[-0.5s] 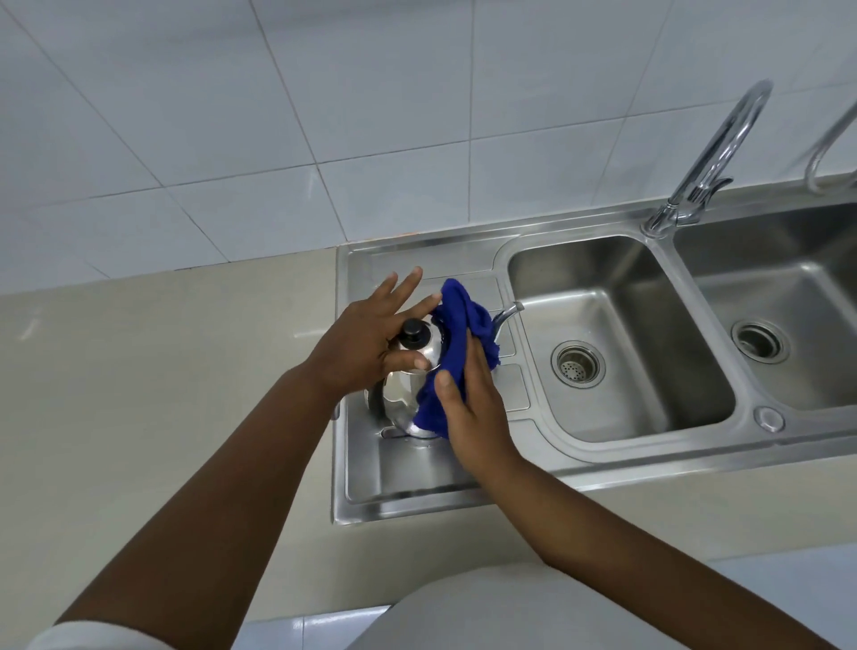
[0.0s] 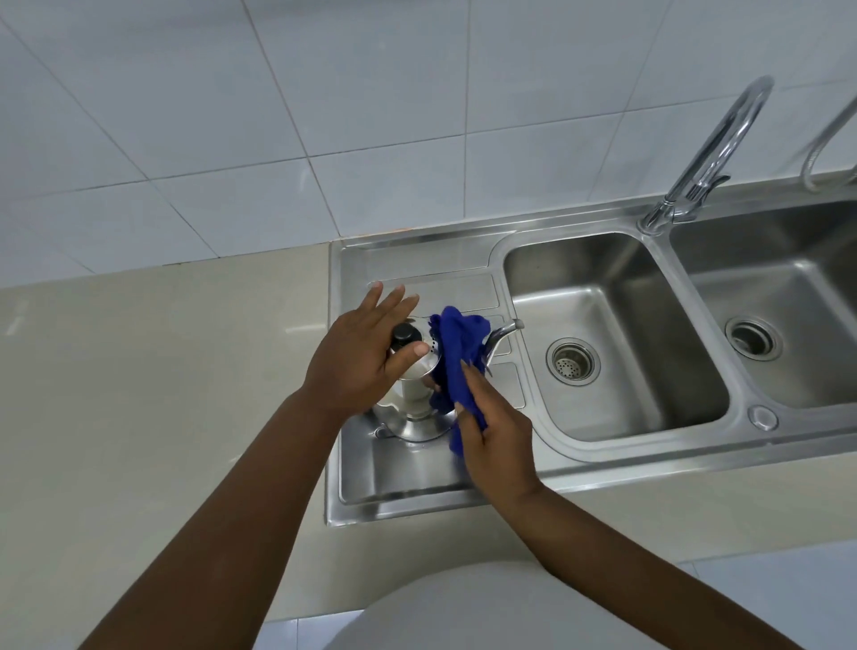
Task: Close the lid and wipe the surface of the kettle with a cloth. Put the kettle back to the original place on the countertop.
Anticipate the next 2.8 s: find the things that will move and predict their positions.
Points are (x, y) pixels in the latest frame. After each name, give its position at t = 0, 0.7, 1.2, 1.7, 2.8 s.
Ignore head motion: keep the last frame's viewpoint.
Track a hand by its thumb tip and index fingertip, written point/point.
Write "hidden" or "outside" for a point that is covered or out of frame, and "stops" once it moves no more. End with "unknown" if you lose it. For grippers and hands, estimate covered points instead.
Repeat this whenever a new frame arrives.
stainless steel gooseneck kettle: (415, 382) (415, 382) (415, 382) (404, 382) (165, 409)
blue cloth: (459, 359) (515, 412) (505, 402) (511, 423) (511, 423)
left hand: (425, 340)/(414, 293) (425, 339)/(411, 293) (422, 341)/(407, 292) (341, 400)/(338, 364) (111, 412)/(112, 391)
right hand: (464, 408)/(470, 360) (481, 449)/(490, 418) (481, 407)/(495, 368) (487, 345)/(480, 327) (278, 360)/(267, 353)

